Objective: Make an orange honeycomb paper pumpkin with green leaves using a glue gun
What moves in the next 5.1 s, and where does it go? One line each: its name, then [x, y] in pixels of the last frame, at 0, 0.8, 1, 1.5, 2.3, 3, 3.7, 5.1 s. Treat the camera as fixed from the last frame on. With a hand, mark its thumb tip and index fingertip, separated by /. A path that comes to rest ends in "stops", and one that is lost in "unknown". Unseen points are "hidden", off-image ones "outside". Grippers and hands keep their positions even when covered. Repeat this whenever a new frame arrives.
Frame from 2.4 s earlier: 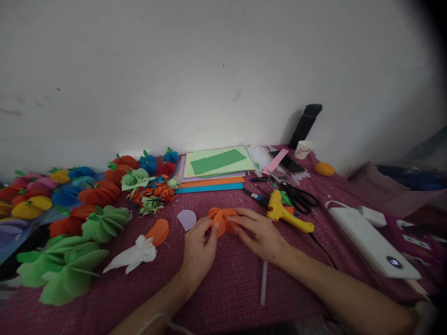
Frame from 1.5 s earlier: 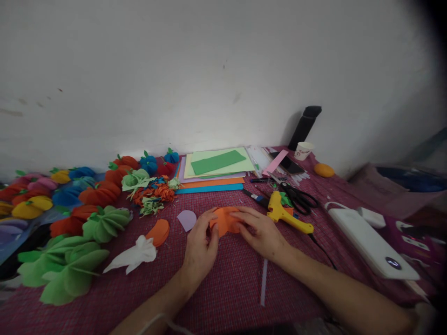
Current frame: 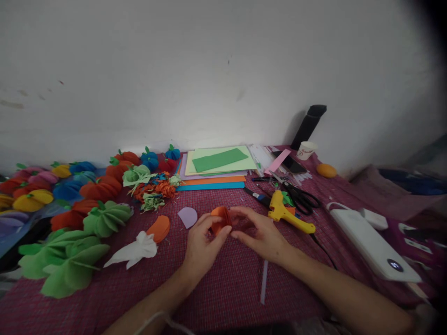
orange honeycomb paper pumpkin: [221, 219] [226, 215] [228, 216] [231, 218] [228, 218] stops
right hand: [234, 235]/[229, 211] [244, 224]/[234, 213] [245, 224]/[234, 220] [234, 236]/[232, 222] [235, 238]/[230, 223] [236, 237]/[231, 221] [238, 230]/[231, 227] [239, 227]/[232, 230]

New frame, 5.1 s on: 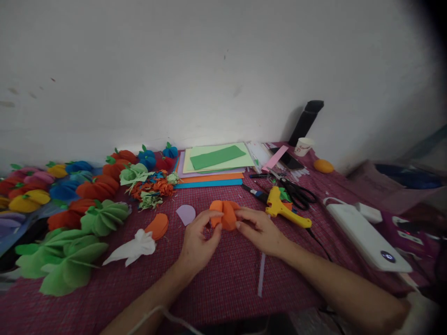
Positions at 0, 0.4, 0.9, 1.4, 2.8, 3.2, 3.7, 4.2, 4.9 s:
left hand: [218, 226]/[223, 217] [221, 228]/[224, 219] [226, 229]/[224, 217] [215, 220]/[218, 226] [218, 220]/[222, 228] [221, 227]/[223, 226] [219, 221]/[220, 233] [217, 224]/[215, 233] [216, 225]/[218, 224]
right hand: [236, 223]/[229, 226] [234, 224]/[229, 222] [234, 227]/[230, 224] [239, 227]/[235, 229] [236, 223]/[240, 232] [234, 222]/[238, 231] [234, 223]/[238, 234] [234, 223]/[239, 233] [235, 222]/[242, 232]

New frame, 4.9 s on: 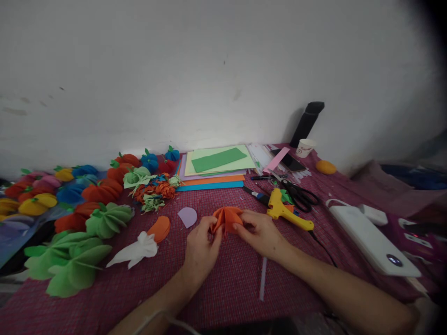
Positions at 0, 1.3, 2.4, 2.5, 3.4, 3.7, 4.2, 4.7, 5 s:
left hand: [218, 228]/[219, 227] [220, 223]/[217, 231] [225, 225]/[228, 226] [221, 222]/[226, 230] [223, 224]/[228, 225] [226, 226]/[227, 229] [219, 224]/[214, 213] [217, 226]/[227, 221] [223, 228]/[228, 222]
right hand: [236, 224]/[243, 234] [237, 221]/[246, 234] [232, 230]/[230, 224] [232, 228]/[231, 224] [234, 226]/[232, 222] [233, 228]/[231, 222] [240, 219]/[232, 217] [239, 224]/[237, 211] [238, 223]/[235, 212]

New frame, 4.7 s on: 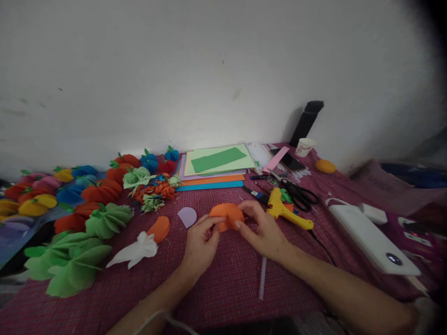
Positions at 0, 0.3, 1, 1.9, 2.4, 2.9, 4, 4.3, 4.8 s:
orange honeycomb paper pumpkin: [226, 216] [223, 218] [225, 217] [228, 215] [227, 217] [229, 224] [230, 237] [228, 232] [227, 234]
left hand: [216, 225]/[226, 220] [223, 227]/[227, 222] [220, 227]/[225, 228] [216, 226]/[216, 227] [218, 223]/[207, 206] [226, 230]/[225, 219] [214, 242]/[223, 243] [218, 236]/[224, 228] [220, 232]/[219, 214]
right hand: [239, 223]/[237, 211] [237, 222]/[234, 211] [239, 221]/[234, 211] [242, 217]/[237, 205] [240, 219]/[236, 206] [235, 224]/[231, 218] [246, 228]/[243, 229] [243, 230]/[238, 229] [234, 228]/[228, 221]

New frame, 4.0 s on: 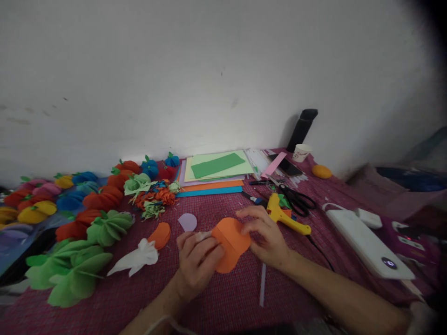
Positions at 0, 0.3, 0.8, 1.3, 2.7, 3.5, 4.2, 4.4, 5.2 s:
orange honeycomb paper pumpkin: [230, 244] [228, 239] [227, 240] [228, 238] [221, 237] [222, 243] [225, 242] stops
left hand: [215, 248]/[223, 249] [218, 242]/[224, 234] [220, 238]/[219, 220] [227, 252]/[233, 248] [225, 260]/[235, 248] [224, 272]/[236, 253] [222, 266]/[233, 256] [223, 267]/[232, 253] [224, 264]/[231, 252]
right hand: [245, 234]/[243, 236] [242, 236]/[238, 236] [234, 234]/[228, 227] [233, 234]/[227, 227] [232, 246]/[220, 239] [238, 245]/[222, 239] [288, 230]/[274, 212] [289, 227]/[280, 209] [267, 228]/[262, 232]

